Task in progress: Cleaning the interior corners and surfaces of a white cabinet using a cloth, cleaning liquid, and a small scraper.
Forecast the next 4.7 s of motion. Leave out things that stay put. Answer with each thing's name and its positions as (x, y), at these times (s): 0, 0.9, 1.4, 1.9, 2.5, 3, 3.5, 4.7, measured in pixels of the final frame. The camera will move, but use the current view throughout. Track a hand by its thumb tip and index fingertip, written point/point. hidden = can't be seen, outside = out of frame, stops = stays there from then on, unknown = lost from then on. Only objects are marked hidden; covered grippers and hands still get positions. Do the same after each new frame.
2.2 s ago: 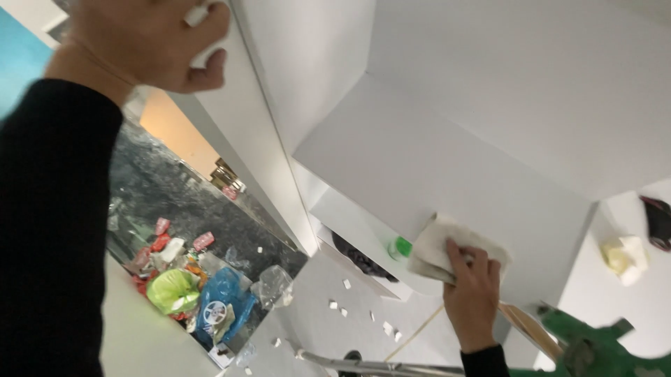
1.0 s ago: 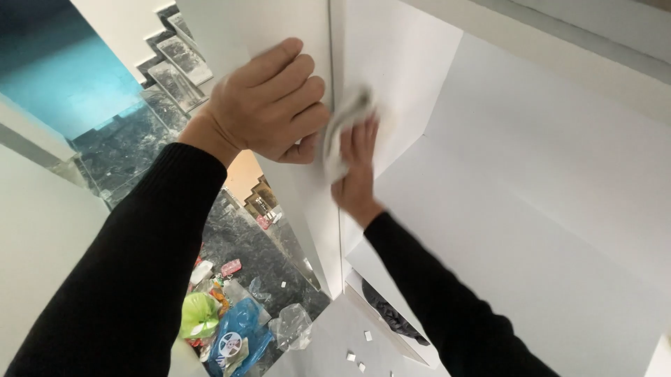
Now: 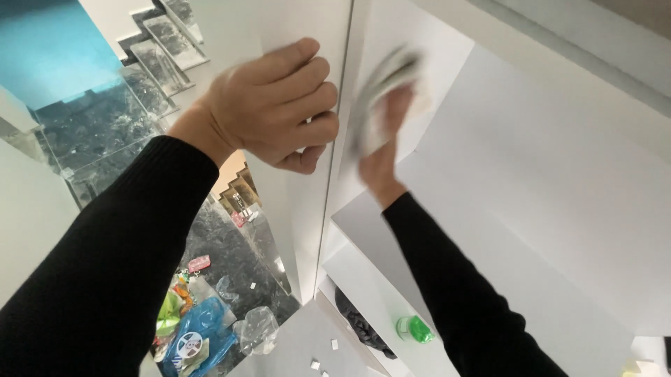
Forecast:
white cleaning cloth: (386, 96) (461, 85) (493, 42) (371, 179) (421, 199) (435, 182) (373, 227) (457, 161)
right hand: (392, 100)/(416, 60) (442, 121)/(448, 105) (465, 40)/(471, 20) (387, 163)/(381, 157) (449, 200)/(431, 192) (420, 172)/(431, 165) (394, 217)/(391, 219) (413, 198)/(434, 177)

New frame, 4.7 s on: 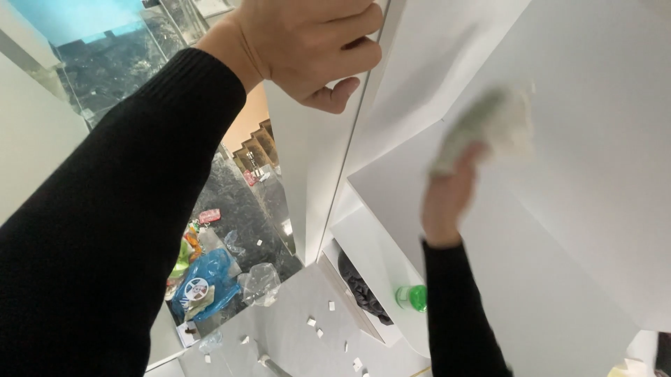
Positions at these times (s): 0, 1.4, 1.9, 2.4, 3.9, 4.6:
white cleaning cloth: (489, 126) outside outside (421, 7) (376, 151) outside
left hand: (354, 63)/(346, 50) (368, 61)/(361, 47) (369, 67)/(360, 47) (370, 80)/(366, 46) (368, 94)/(360, 46) (369, 90)/(362, 46)
right hand: (436, 160)/(460, 141) outside (406, 45)/(461, 5) (369, 79)/(412, 32) (348, 147)/(380, 134) (382, 42)/(442, 1)

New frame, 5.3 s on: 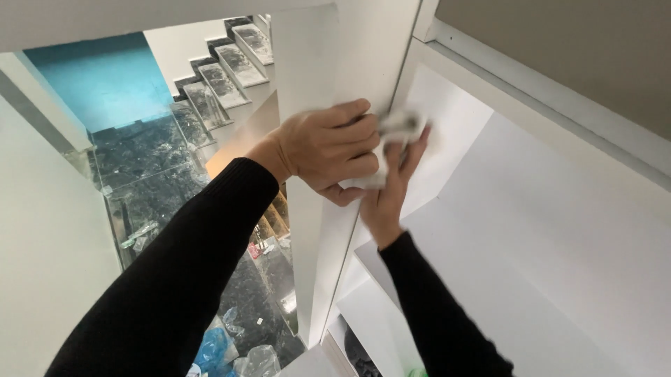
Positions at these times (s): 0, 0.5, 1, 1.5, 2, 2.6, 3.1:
white cleaning cloth: (394, 134) (410, 96) (396, 132) (403, 128) (402, 93) (400, 133) (395, 90)
right hand: (381, 158)/(401, 126) (399, 130)/(421, 92) (384, 153)/(397, 123) (389, 148)/(397, 119) (387, 128)/(406, 96) (377, 162)/(377, 134) (384, 133)/(392, 94)

